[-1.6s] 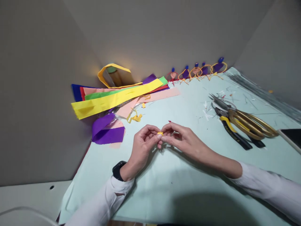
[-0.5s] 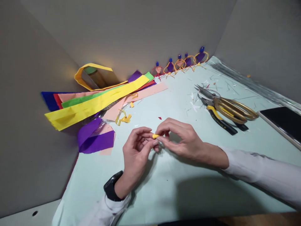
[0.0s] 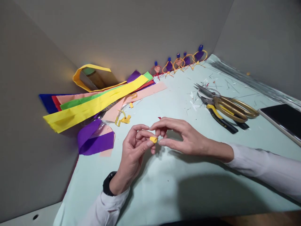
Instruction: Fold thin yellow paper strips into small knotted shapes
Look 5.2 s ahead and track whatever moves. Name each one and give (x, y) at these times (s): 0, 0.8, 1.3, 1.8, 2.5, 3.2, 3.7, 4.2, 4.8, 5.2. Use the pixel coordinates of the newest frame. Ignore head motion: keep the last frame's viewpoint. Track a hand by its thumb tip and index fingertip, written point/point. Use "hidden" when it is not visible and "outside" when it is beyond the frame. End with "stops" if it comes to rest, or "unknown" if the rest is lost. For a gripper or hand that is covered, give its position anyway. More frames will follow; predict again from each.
small rolled yellow paper knot: (153, 139) (158, 146) (157, 143) (153, 138) (154, 139) (154, 139) (156, 141) (157, 141) (156, 138) (155, 135)
left hand: (154, 139)/(148, 129) (159, 146)/(154, 132) (159, 143)/(153, 133) (154, 137)/(149, 130) (154, 139)/(150, 135) (155, 140)/(154, 136) (156, 141)/(156, 141) (158, 142)/(155, 135) (157, 139)/(155, 136) (155, 135)/(154, 133)
right hand: (158, 143)/(151, 133) (157, 147)/(152, 146) (158, 146)/(152, 143) (157, 138)/(152, 132) (156, 139)/(156, 138) (159, 138)/(160, 140) (159, 139)/(160, 140) (157, 141)/(159, 135) (158, 136)/(158, 137) (155, 140)/(156, 137)

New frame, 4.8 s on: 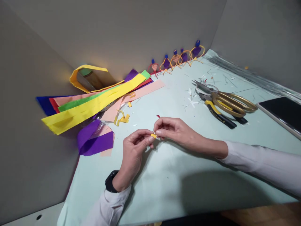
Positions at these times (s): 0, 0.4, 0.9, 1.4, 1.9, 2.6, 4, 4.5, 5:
small rolled yellow paper knot: (154, 136) (153, 133) (153, 133) (156, 131) (165, 130) (165, 129) (165, 132) stops
small yellow paper scrap: (130, 104) (130, 104) (130, 104) (130, 104) (130, 104) (130, 104) (115, 99) hidden hidden
left hand: (155, 137)/(153, 134) (153, 133)/(152, 131) (153, 132)/(152, 130) (152, 133)/(154, 130) (157, 135)/(159, 134) (124, 108)/(126, 105) (111, 95)/(114, 98) (128, 103)/(131, 106) (124, 103)/(130, 103)
right hand: (156, 134)/(156, 135) (153, 138)/(154, 135) (154, 135)/(154, 134) (156, 132)/(159, 130) (167, 130)/(166, 130) (164, 128)/(166, 129) (163, 131)/(166, 133) stops

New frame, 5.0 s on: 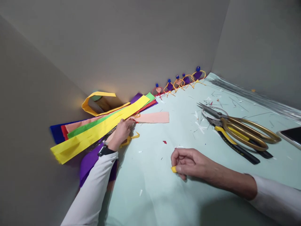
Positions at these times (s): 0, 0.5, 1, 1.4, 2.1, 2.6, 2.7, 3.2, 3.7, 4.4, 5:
thin yellow paper strip: (129, 140) (129, 140) (129, 140) hidden hidden hidden hidden (125, 143) (107, 147) (120, 139) (123, 141)
small yellow paper scrap: hidden hidden hidden hidden (138, 138) (137, 136) (138, 138) (132, 140) stops
left hand: (130, 126)/(136, 125) (134, 124)/(140, 125) (127, 131)/(129, 131) (134, 140)/(135, 138) (137, 137)/(136, 138) (137, 139)/(136, 139) (138, 141)/(137, 139) (122, 141)/(123, 138) (110, 136)/(109, 141) (119, 137)/(114, 125) (122, 139)/(118, 139)

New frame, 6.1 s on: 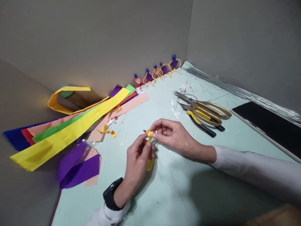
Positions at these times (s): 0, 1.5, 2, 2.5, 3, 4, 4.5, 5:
small rolled yellow paper knot: (150, 134) (149, 136) (148, 139) (148, 140) (149, 142) stops
thin yellow paper strip: (150, 157) (150, 158) (149, 158) (150, 158) (151, 158) (148, 165) (149, 163) (151, 162)
left hand: (152, 141)/(153, 135) (154, 143)/(155, 138) (150, 141)/(153, 150) (151, 142)/(155, 148) (154, 143)/(158, 147) (152, 143)/(156, 147) (154, 142)/(158, 147) (153, 144)/(158, 152)
right hand: (150, 135)/(150, 132) (151, 136)/(149, 135) (149, 139)/(149, 139) (152, 139)/(149, 139) (154, 141)/(150, 145) (151, 142)/(150, 144) (153, 141)/(153, 140) (156, 144)/(153, 149)

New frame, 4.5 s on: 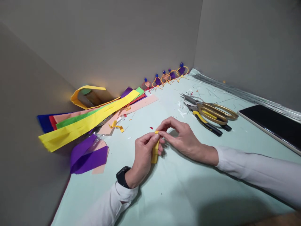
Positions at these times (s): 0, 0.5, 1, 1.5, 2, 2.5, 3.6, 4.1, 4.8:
small rolled yellow paper knot: (157, 132) (156, 133) (154, 133) (155, 131) (157, 132) (157, 134) (159, 139) (160, 140) (158, 138)
thin yellow paper strip: (155, 151) (157, 150) (156, 151) (154, 150) (155, 151) (159, 150) (149, 154) stops
left hand: (160, 133)/(164, 138) (160, 134)/(164, 142) (159, 132)/(162, 138) (160, 133)/(161, 134) (161, 134)/(162, 137) (161, 135)/(165, 137) (161, 141)/(159, 144) stops
right hand: (160, 132)/(160, 130) (163, 133)/(159, 137) (162, 136)/(155, 138) (158, 131)/(156, 133) (161, 132)/(159, 133) (161, 134)/(160, 136) (159, 140)/(157, 141) (163, 142)/(159, 144) (158, 141)/(155, 139)

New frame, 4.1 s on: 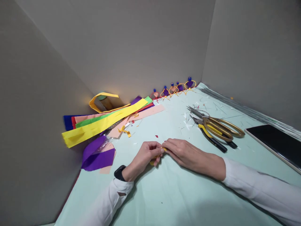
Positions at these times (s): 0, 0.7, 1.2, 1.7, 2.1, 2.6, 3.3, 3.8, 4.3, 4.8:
thin yellow paper strip: (153, 162) (154, 161) (154, 160) (158, 152) (161, 146) (162, 149) (162, 147) (161, 146) (163, 149) (158, 152)
right hand: (166, 151)/(163, 153) (162, 149)/(160, 147) (164, 149)/(161, 149) (166, 149)/(163, 150) (163, 147)/(159, 143) (165, 148)/(162, 148) (172, 148)/(168, 153) (161, 147)/(160, 144) (165, 149)/(163, 149) (169, 151)/(167, 154)

